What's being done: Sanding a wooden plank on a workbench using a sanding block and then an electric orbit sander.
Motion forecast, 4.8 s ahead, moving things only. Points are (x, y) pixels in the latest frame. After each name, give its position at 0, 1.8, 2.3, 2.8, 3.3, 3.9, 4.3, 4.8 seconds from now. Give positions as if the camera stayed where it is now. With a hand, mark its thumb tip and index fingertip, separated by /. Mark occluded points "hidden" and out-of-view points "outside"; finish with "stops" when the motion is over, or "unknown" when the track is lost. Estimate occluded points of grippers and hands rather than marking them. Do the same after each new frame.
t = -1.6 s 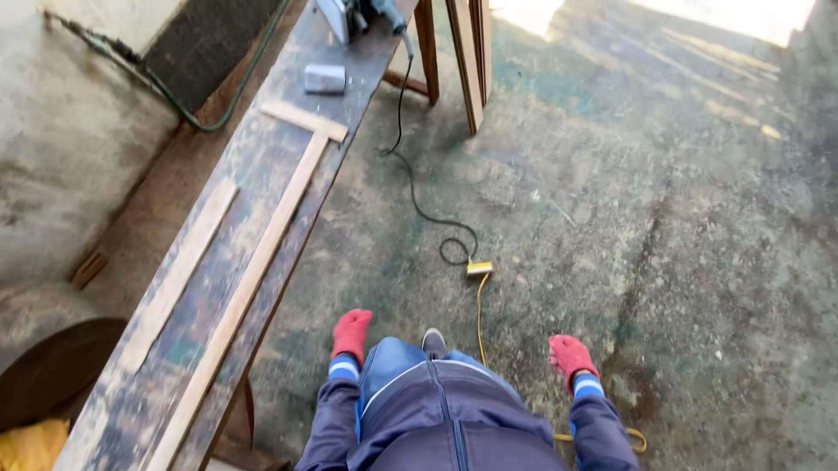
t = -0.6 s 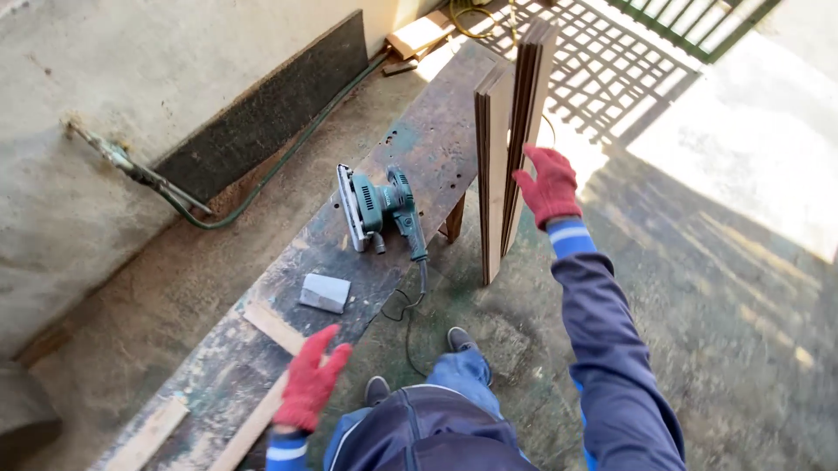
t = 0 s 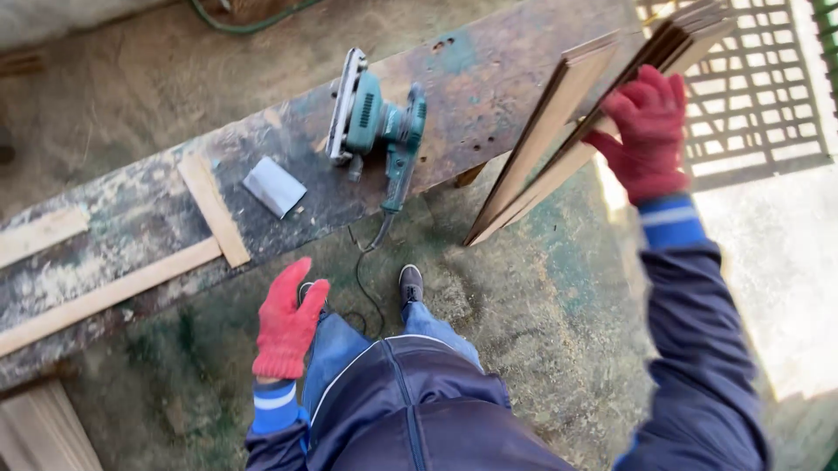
long pale wooden plank with a knot: (592, 141) (100, 297) (74, 335) (90, 341) (41, 346) (10, 367) stops
left hand: (320, 290)/(304, 265) outside outside (26, 324)/outside outside (86, 320)/(125, 283) outside/(18, 292) outside
right hand: (580, 131)/(601, 111) (214, 207)/(229, 202) (227, 217)/(249, 196) (145, 257)/(156, 222) (127, 284)/(130, 260) (1, 369)/(17, 364) (51, 292)/(22, 266) outside

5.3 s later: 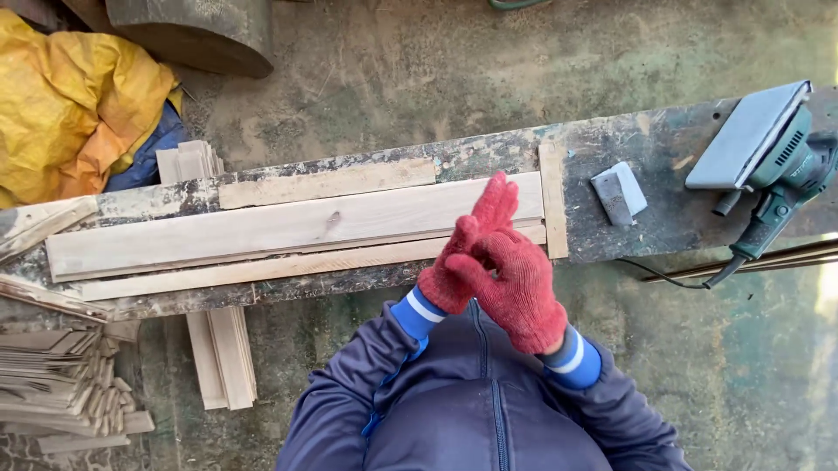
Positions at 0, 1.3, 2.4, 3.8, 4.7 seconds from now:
teal electric orbit sander: (770, 157) (805, 161) hidden (144, 280) (54, 298)
left hand: (451, 211)/(499, 173) (372, 228)/(391, 246) (266, 324)/(287, 324) (143, 272)/(97, 266) (35, 279)/(33, 275)
right hand: (446, 262)/(463, 249) (784, 226)/(772, 218) unknown

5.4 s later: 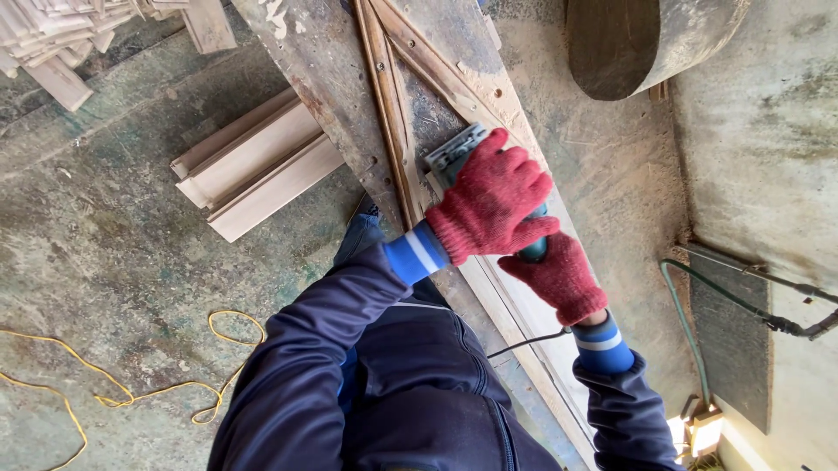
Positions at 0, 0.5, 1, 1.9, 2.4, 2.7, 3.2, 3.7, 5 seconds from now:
teal electric orbit sander: (482, 177) (490, 164) (504, 213) (570, 294) (507, 190) (502, 185) (549, 245) (516, 198) (548, 263)
left hand: (572, 222)/(545, 183) (578, 201)/(551, 165) (583, 258)/(561, 217) (629, 364)/(626, 320) (577, 240)/(570, 189) (577, 232)/(565, 182) (617, 301)/(611, 261) (587, 249)/(579, 196) (457, 160)/(447, 162)
right hand: (500, 261)/(522, 247) (501, 246)/(524, 234) (514, 289)/(532, 278) (573, 373)/(582, 355) (515, 268)/(535, 253) (509, 266)/(527, 248) (546, 322)/(561, 312) (511, 273)/(531, 256) (551, 320)/(573, 309)

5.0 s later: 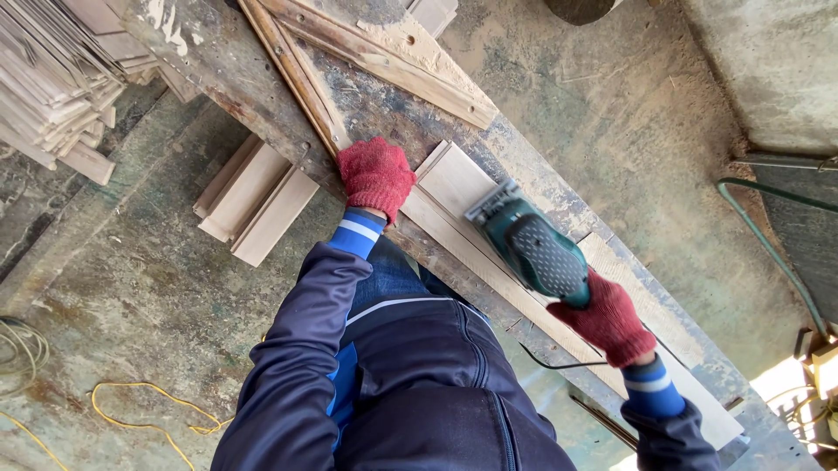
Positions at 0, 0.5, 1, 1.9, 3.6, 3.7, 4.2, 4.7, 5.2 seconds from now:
long pale wooden plank with a knot: (579, 298) (579, 298) (579, 298) (579, 298) (539, 263) (535, 254) (532, 248) (522, 255) (525, 258)
teal electric orbit sander: (530, 245) (537, 246) (616, 323) (495, 245) (551, 266) (532, 252) (527, 230) (619, 340) (583, 301)
left hand: (406, 168)/(400, 173) (398, 162)/(394, 166) (398, 162)/(381, 166) (398, 160)/(385, 158) (412, 104)/(436, 71) (453, 117)/(441, 70) (449, 112)/(443, 67) (445, 106)/(425, 55) (426, 118)/(381, 79)
right hand: (543, 305)/(568, 287) (549, 307)/(572, 288) (630, 390)/(641, 366) (521, 298)/(535, 275) (575, 332)/(583, 295) (562, 319)/(568, 278) (557, 296)/(559, 257) (631, 404)/(644, 386) (600, 368)/(611, 338)

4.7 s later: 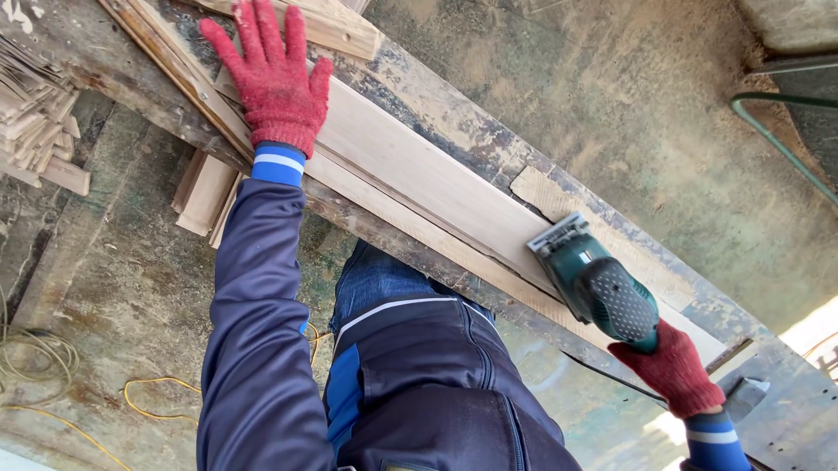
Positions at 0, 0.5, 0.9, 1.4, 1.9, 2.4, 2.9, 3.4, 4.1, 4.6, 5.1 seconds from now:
long pale wooden plank with a knot: (471, 209) (478, 211) (473, 221) (473, 221) (473, 221) (464, 206) (466, 203) (471, 204) (485, 221) (479, 214) (495, 208)
teal electric orbit sander: (598, 284) (545, 247) (428, 164) (459, 181) (566, 249) (622, 298) (496, 215) (479, 216) (649, 329) (572, 250) (463, 202)
left hand: (328, 57)/(290, 3) (309, 75)/(252, 42) (527, 237)/(507, 180) (579, 284)/(548, 240) (447, 151)/(420, 116) (359, 77)/(303, 33) (353, 75)/(302, 31) (352, 70)/(307, 24) (356, 80)/(312, 28) (351, 77)/(308, 26) (363, 73)/(324, 20)
right hand: (615, 352)/(631, 330) (571, 318)/(581, 283) (501, 245)/(512, 231) (553, 238)/(552, 226) (573, 316)/(596, 300) (629, 362)/(642, 354) (531, 281)/(539, 248) (513, 288)/(521, 251) (657, 394)/(673, 389) (591, 317)/(607, 292) (500, 270)/(510, 232)

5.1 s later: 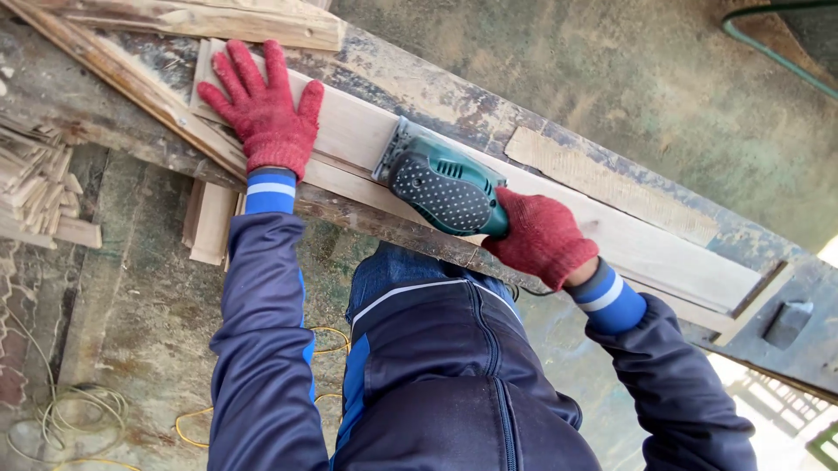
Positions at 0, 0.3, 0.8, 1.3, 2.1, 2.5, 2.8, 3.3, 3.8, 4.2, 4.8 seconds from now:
long pale wooden plank with a knot: (478, 186) (474, 185) (496, 196) (491, 198) (502, 202) (498, 200) (490, 199) (507, 200) (521, 208) (511, 201) (513, 197)
teal electric orbit sander: (441, 186) (510, 209) (679, 277) (674, 264) (388, 147) (432, 175) (547, 228) (681, 279) (734, 292) (631, 250) (648, 259)
left hand: (317, 83)/(268, 41) (312, 80)/(263, 38) (303, 83)/(256, 38) (300, 82)/(249, 36) (279, 88)/(265, 49) (299, 89)/(263, 48) (323, 102)/(255, 47) (520, 145)/(483, 103) (528, 153)/(496, 111) (519, 149)/(495, 110) (514, 144)/(493, 106)
right hand: (492, 245)/(495, 205) (532, 282)/(544, 246) (660, 331)/(671, 336) (650, 323)/(659, 319) (428, 224)/(440, 196) (461, 247)/(471, 214) (565, 298)/(579, 275) (689, 340)/(701, 327) (742, 353)/(755, 349) (657, 317)/(665, 288) (664, 325)/(675, 294)

